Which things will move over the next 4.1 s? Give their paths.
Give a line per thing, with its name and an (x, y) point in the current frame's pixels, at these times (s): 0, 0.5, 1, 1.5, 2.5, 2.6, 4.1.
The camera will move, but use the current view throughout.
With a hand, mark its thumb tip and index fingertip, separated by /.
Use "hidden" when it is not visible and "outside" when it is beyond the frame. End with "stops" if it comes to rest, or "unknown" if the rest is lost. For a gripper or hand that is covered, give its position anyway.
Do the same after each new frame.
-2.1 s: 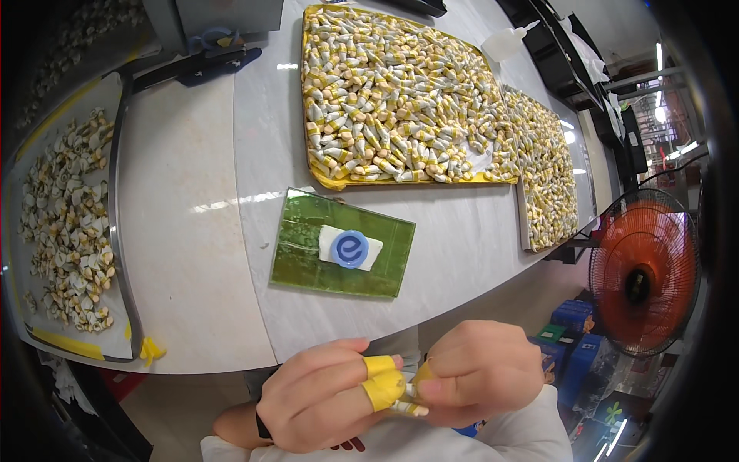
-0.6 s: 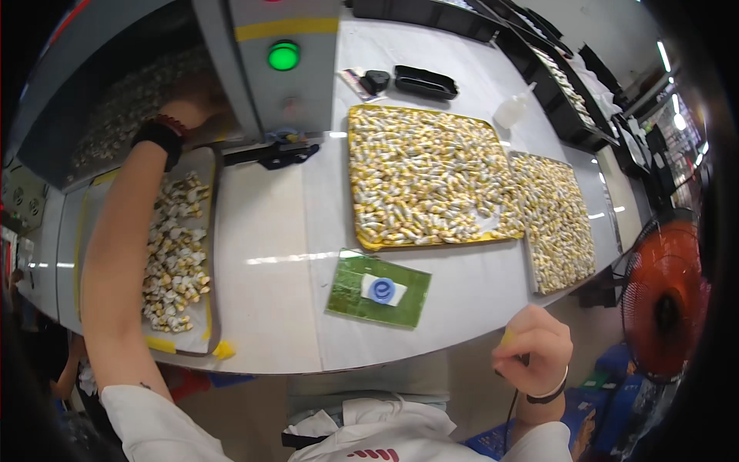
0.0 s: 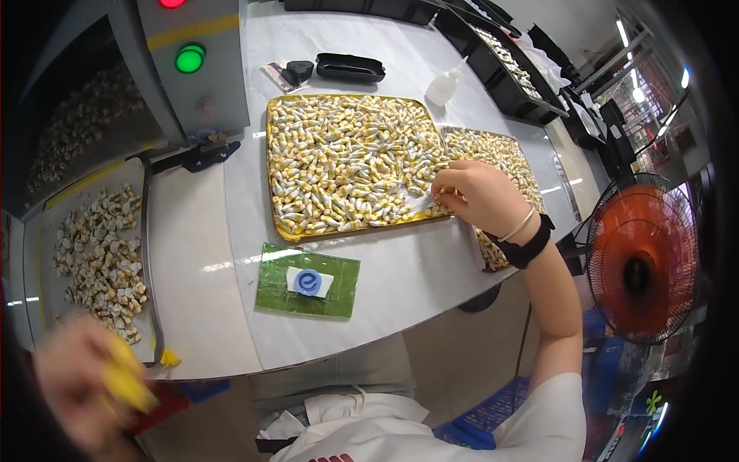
small white and yellow figurine torso: hidden (358, 387) (337, 389) (314, 375) (336, 387) (334, 386) (350, 386)
tiny white and yellow figurine arm: hidden hidden hidden (375, 280) (335, 299) (334, 298) (337, 370)
left hand: (131, 386)/(134, 360) (342, 382)/(380, 375) (322, 387)/(355, 381) (286, 362)/(346, 378) (321, 400)/(357, 374) (319, 400)/(356, 373) (324, 374)/(373, 372)
right hand: (450, 195)/(445, 193) (443, 195)/(440, 190) (456, 206)/(453, 204) (388, 280)/(369, 274) (354, 293)/(335, 288) (354, 292)/(335, 287) (360, 365)/(343, 358)

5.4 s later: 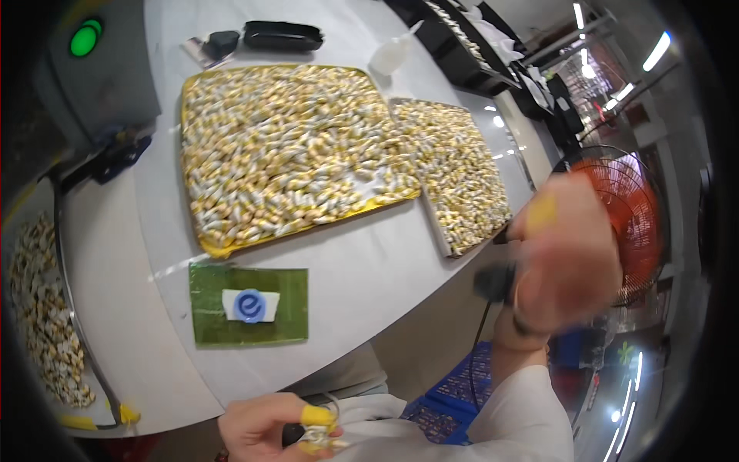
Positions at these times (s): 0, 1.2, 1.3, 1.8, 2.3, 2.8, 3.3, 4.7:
small white and yellow figurine torso: (315, 437) (293, 431) (290, 434) (280, 437) (303, 441) (311, 442) (321, 437) (324, 427)
tiny white and yellow figurine arm: (334, 444) (314, 439) (311, 441) (302, 444) (324, 441) hidden hidden hidden
tiny white and yellow figurine arm: hidden (277, 315) (269, 312) (245, 312) (304, 425) (316, 432) hidden hidden
left hand: (325, 448)/(317, 410) (308, 439)/(296, 406) (306, 442)/(293, 408) (293, 434)/(277, 419) (310, 433)/(297, 413) (323, 433)/(297, 425) (317, 432)/(305, 421) (327, 433)/(314, 393)
right hand: (501, 262)/(513, 239) (315, 317)/(297, 310) (304, 315)/(289, 306) (277, 319)/(260, 313) (319, 420)/(315, 417) (324, 423)/(333, 423) (343, 430)/(355, 428) (348, 433)/(345, 425)

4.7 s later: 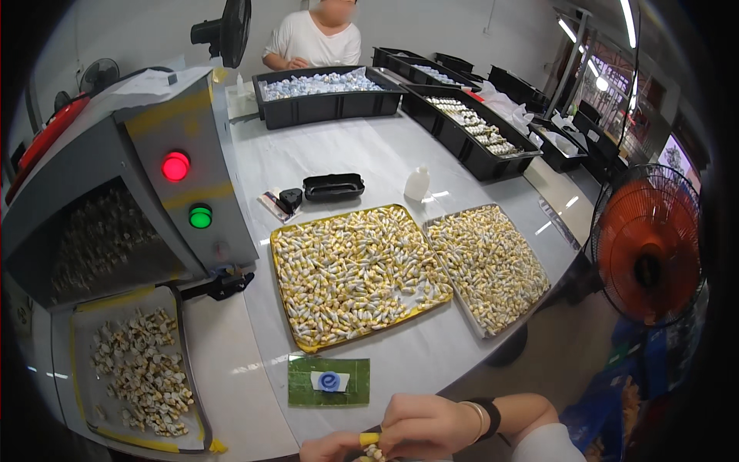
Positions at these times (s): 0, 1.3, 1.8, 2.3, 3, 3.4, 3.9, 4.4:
small white and yellow figurine torso: hidden hidden hidden hidden (385, 440) (373, 447) (384, 449) (398, 461)
tiny white and yellow figurine arm: hidden hidden hidden hidden hidden hidden (408, 283) (338, 376)
left hand: (376, 461)/(372, 435) (129, 360)/(112, 334) unknown
right hand: (388, 457)/(384, 447) (418, 424)/(425, 413) (460, 397)/(461, 391) (414, 288)/(415, 276) (409, 276)/(404, 273) (409, 287)/(405, 281) (411, 280)/(411, 278) (364, 376)/(347, 374)

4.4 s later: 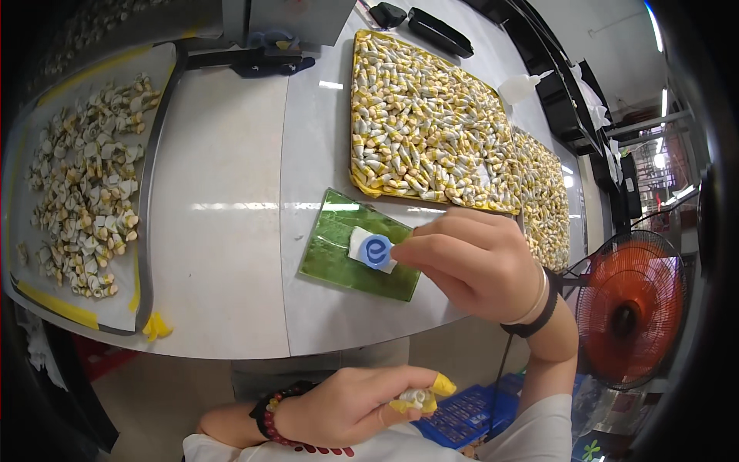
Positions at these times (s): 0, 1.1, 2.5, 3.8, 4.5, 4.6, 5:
small white and yellow figurine torso: (416, 398) (423, 367) (373, 373) (310, 334) (333, 413) (333, 411) (335, 398)
tiny white and yellow figurine arm: (390, 251) (438, 361) hidden hidden (340, 430) (346, 428) (351, 414)
tiny white and yellow figurine arm: hidden hidden hidden hidden (446, 252) (423, 254) (383, 254)
left hand: (421, 413)/(437, 378) (404, 352)/(434, 361) (371, 383)/(381, 352) (285, 343)/(320, 337) (304, 439)/(344, 385) (317, 441)/(346, 385) (338, 431)/(337, 375)
right hand: (425, 263)/(412, 252) (454, 354)/(452, 357) (573, 233)/(583, 223) (509, 243)/(509, 232) (463, 261)/(466, 254) (443, 262)/(447, 257) (407, 264)/(401, 258)

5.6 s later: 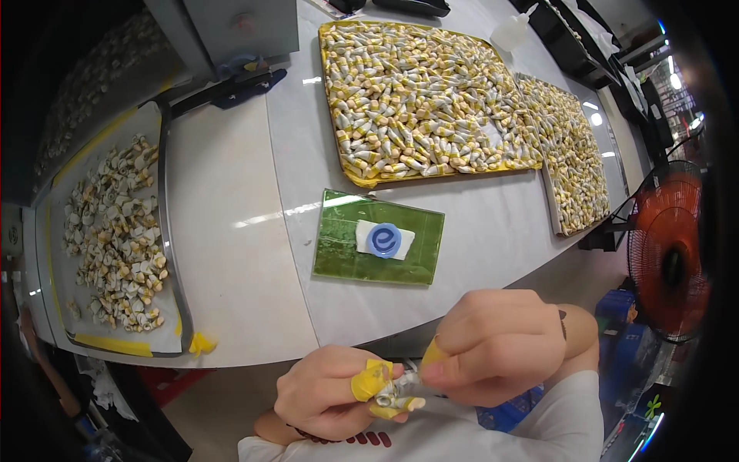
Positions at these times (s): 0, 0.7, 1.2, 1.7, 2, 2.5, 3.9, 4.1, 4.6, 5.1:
small white and yellow figurine torso: (390, 396) (418, 390) (422, 370) (427, 372) (435, 379) hidden hidden hidden hidden hidden
tiny white and yellow figurine arm: (411, 403) (436, 396) (440, 380) (425, 386) (444, 394) hidden hidden hidden hidden hidden
tiny white and yellow figurine arm: (412, 375) (430, 377) (437, 362) (436, 390) hidden hidden hidden hidden hidden hidden
small white and yellow figurine torso: hidden hidden hidden hidden hidden hidden hidden (403, 406) (414, 344) (401, 353)
left hand: (396, 388)/(389, 375) (424, 392)/(411, 377) (428, 370)/(421, 344) (417, 384)/(430, 355) (421, 391)/(429, 362) (92, 123)/(87, 102) outside (391, 396)/(418, 396) (392, 345)/(429, 321) (386, 366)/(438, 329)
right hand: (429, 370)/(436, 365) (437, 371)/(448, 369) (446, 362)/(451, 351) (446, 374)/(450, 366) (449, 377)/(451, 376) (499, 321)/(506, 320) (518, 151)/(522, 148) (516, 148)/(510, 142) (513, 154)/(509, 145) (508, 146)/(508, 139)

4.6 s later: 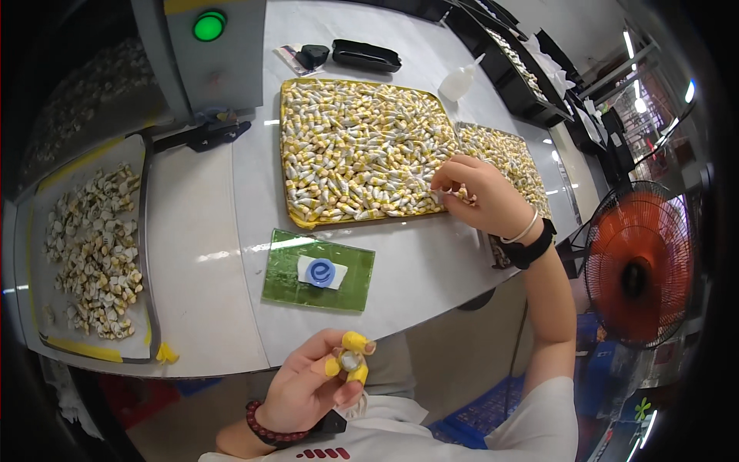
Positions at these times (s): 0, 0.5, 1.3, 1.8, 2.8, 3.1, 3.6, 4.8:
small white and yellow figurine torso: (349, 362) (335, 367) (331, 373) (321, 376) (354, 376) (362, 378) (370, 376) (341, 377)
tiny white and yellow figurine arm: hidden hidden (330, 263) (322, 278) (347, 362) (355, 366) (367, 371) (361, 385)
left hand: (329, 361)/(362, 343) (320, 375)/(370, 349) (309, 385)/(361, 357) (290, 385)/(340, 362) (314, 366)/(367, 367) (334, 369)/(366, 370) (352, 383)/(373, 374) (352, 397)/(351, 356)
right hand: (445, 197)/(441, 189) (441, 190)/(441, 184) (368, 272)/(348, 259) (359, 290)/(346, 275) (381, 362)/(363, 348) (378, 362)/(368, 351) (390, 366)/(376, 360) (516, 188)/(517, 182)

